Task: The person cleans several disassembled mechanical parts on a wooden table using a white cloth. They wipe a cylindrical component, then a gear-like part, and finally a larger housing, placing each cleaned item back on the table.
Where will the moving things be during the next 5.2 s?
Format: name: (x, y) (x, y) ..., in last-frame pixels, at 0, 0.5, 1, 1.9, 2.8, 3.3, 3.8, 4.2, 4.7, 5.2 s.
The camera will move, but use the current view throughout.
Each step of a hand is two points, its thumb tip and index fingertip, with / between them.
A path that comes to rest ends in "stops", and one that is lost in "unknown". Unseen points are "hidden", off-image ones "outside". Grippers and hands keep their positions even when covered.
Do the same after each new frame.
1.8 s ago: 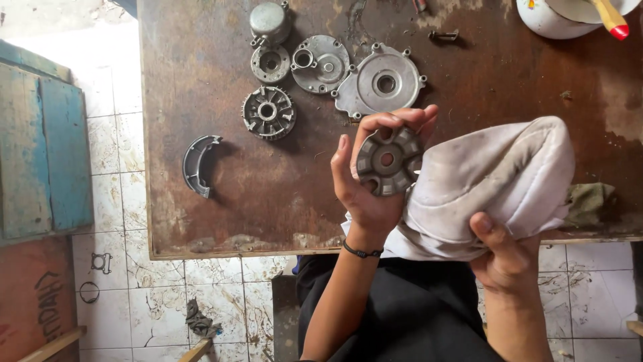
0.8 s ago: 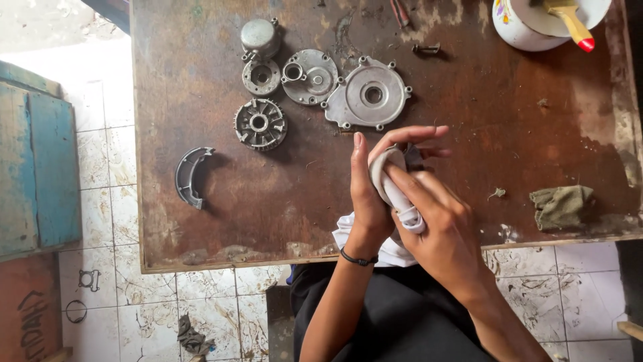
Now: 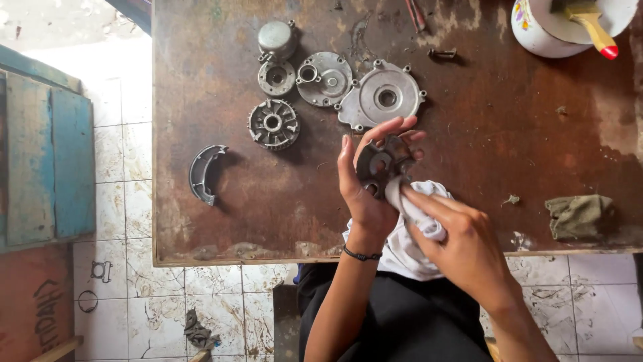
dark notched metal disc: (383, 165) (370, 169) (388, 161) (388, 163) (377, 164) (380, 166) (382, 163) (385, 166) (391, 172) (397, 173)
left hand: (343, 136)/(400, 117) (342, 139)/(386, 122) (362, 151)/(403, 140) (356, 148)/(395, 135) (351, 145)/(384, 132) (358, 145)/(389, 130) (352, 149)/(391, 125) (356, 151)/(397, 131) (369, 155)/(413, 139) (377, 153)/(421, 143)
right hand: (407, 221)/(402, 182) (404, 232)/(397, 190) (412, 236)/(401, 190) (403, 227)/(399, 183) (397, 222)/(392, 186) (392, 229)/(400, 189) (392, 205)/(396, 180) (402, 211)/(394, 190) (416, 208)/(406, 195) (413, 208)/(415, 187)

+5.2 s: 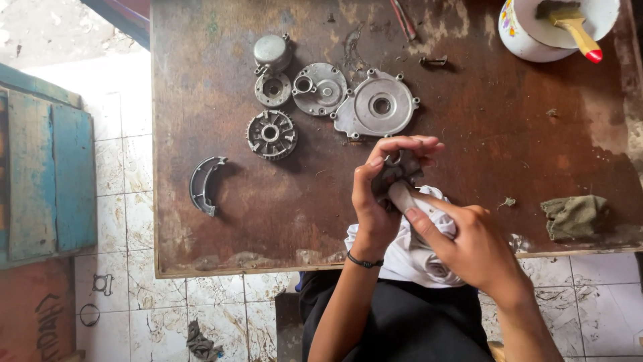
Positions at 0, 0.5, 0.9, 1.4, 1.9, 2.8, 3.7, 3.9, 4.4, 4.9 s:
dark notched metal disc: (394, 177) (405, 176) (407, 169) (403, 174) (392, 178) (385, 176) (395, 167) (384, 160) (388, 158) (388, 169)
white cloth: (412, 237) (417, 232) (416, 228) (418, 229) (413, 230) (420, 220) (429, 213) (429, 203) (409, 216) (413, 232)
left hand: (374, 159)/(416, 148) (391, 161)/(431, 150) (389, 161)/(431, 150) (382, 158)/(424, 143) (370, 155)/(411, 139) (359, 169)/(398, 147) (353, 135)/(426, 135) (341, 140)/(393, 127) (365, 152)/(396, 130) (360, 157)/(396, 137)
right hand: (411, 211)/(413, 191) (416, 201)/(418, 182) (415, 214)/(414, 187) (413, 215)/(412, 183) (410, 232)/(402, 195) (431, 200)/(424, 182) (434, 172)/(428, 165) (427, 171)/(424, 159) (396, 206)/(401, 179) (395, 222)/(397, 196)

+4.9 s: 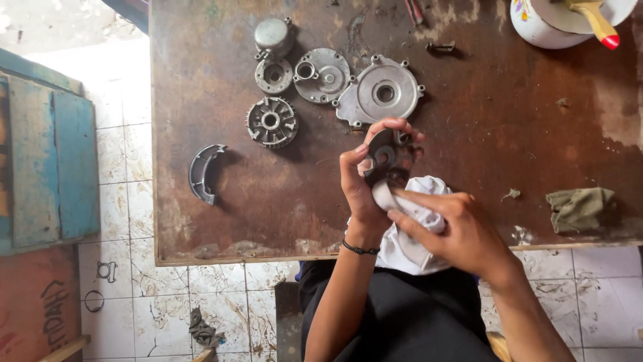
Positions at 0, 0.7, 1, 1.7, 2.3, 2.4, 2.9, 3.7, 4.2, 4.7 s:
dark notched metal disc: (387, 158) (393, 155) (388, 157) (371, 156) (377, 158) (377, 159) (378, 158) (373, 164) stops
white cloth: (412, 223) (409, 218) (408, 217) (400, 218) (398, 219) (406, 217) (403, 220) (401, 221) (398, 222) (397, 226)
left hand: (358, 146)/(396, 124) (362, 148)/(402, 137) (358, 154)/(393, 141) (345, 142)/(380, 128) (357, 138)/(390, 131) (357, 138)/(392, 130) (358, 137)/(393, 129) (353, 138)/(387, 129) (357, 140)/(389, 139) (356, 142)/(387, 139)
right hand: (394, 213)/(396, 186) (399, 206)/(400, 180) (397, 213)/(402, 187) (384, 207)/(389, 179) (382, 213)/(387, 182) (393, 191)/(401, 171) (389, 207)/(393, 175) (398, 207)/(390, 164) (391, 229)/(378, 184) (395, 213)/(387, 170)

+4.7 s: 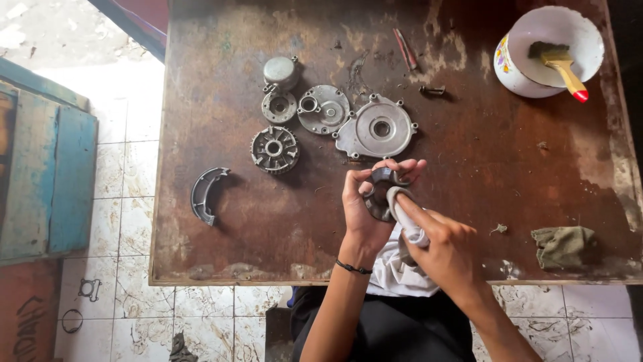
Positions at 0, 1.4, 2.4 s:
dark notched metal disc: (382, 193) (378, 191) (358, 185)
left hand: (367, 171)/(395, 169) (364, 171)/(390, 166) (334, 173)/(363, 153)
right hand: (400, 239)/(394, 198) (404, 242)/(399, 208) (386, 229)/(377, 192)

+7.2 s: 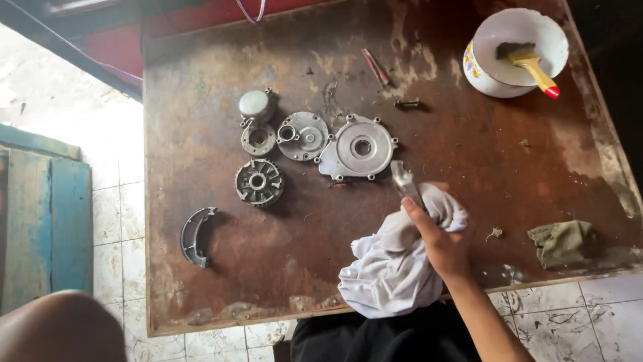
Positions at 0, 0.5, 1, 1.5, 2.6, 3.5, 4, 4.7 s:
dark notched metal disc: (406, 185) (358, 161) (366, 173) (347, 155) (353, 164) (355, 192) (349, 206) (336, 187)
white cloth: (402, 253) (385, 254) (396, 252) (392, 257) (386, 260) (377, 251) (388, 262) (385, 265)
left hand: outside/(200, 265) (333, 161)/(365, 130) (341, 167)/(374, 144) (322, 135)/(361, 110) (322, 139)/(355, 138) (325, 189)/(343, 180) (321, 191)/(340, 185) (311, 186)/(328, 172)
right hand: (414, 198)/(421, 193) (372, 211)/(370, 182) (390, 218)/(375, 180) (390, 194)/(365, 155) (380, 224)/(361, 190) (382, 257)/(365, 208) (383, 268)/(364, 220) (381, 268)/(375, 237)

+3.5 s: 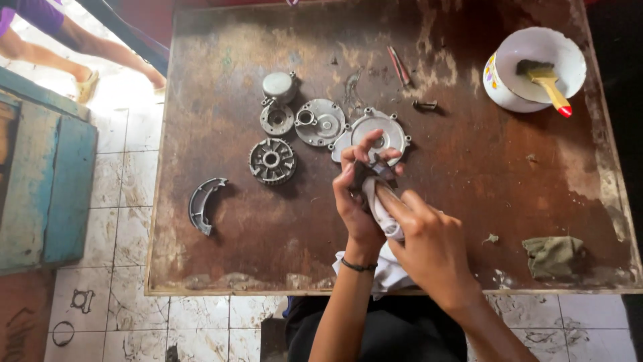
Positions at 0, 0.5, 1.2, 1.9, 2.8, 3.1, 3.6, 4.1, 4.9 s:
dark notched metal disc: (371, 176) (364, 189) (350, 173) (379, 180) (382, 175) (389, 171) (381, 185) (384, 193) (380, 182)
white cloth: (385, 236) (395, 247) (392, 250) (404, 248) (396, 245) (398, 246) (406, 245) (414, 235) (404, 249)
left hand: (344, 171)/(360, 164) (339, 173)/(357, 169) (326, 170)/(343, 158) (370, 172)/(379, 159) (361, 171)/(394, 156) (344, 164)/(393, 147) (341, 161)/(396, 141) (348, 171)/(408, 153) (345, 165)/(381, 156)
right hand: (388, 243)/(377, 194) (389, 253)/(375, 206) (388, 252)/(383, 223) (404, 219)/(409, 190) (396, 228)/(390, 188) (397, 225)/(385, 183) (395, 207)/(388, 172) (417, 212)/(406, 188) (401, 223)/(402, 193)

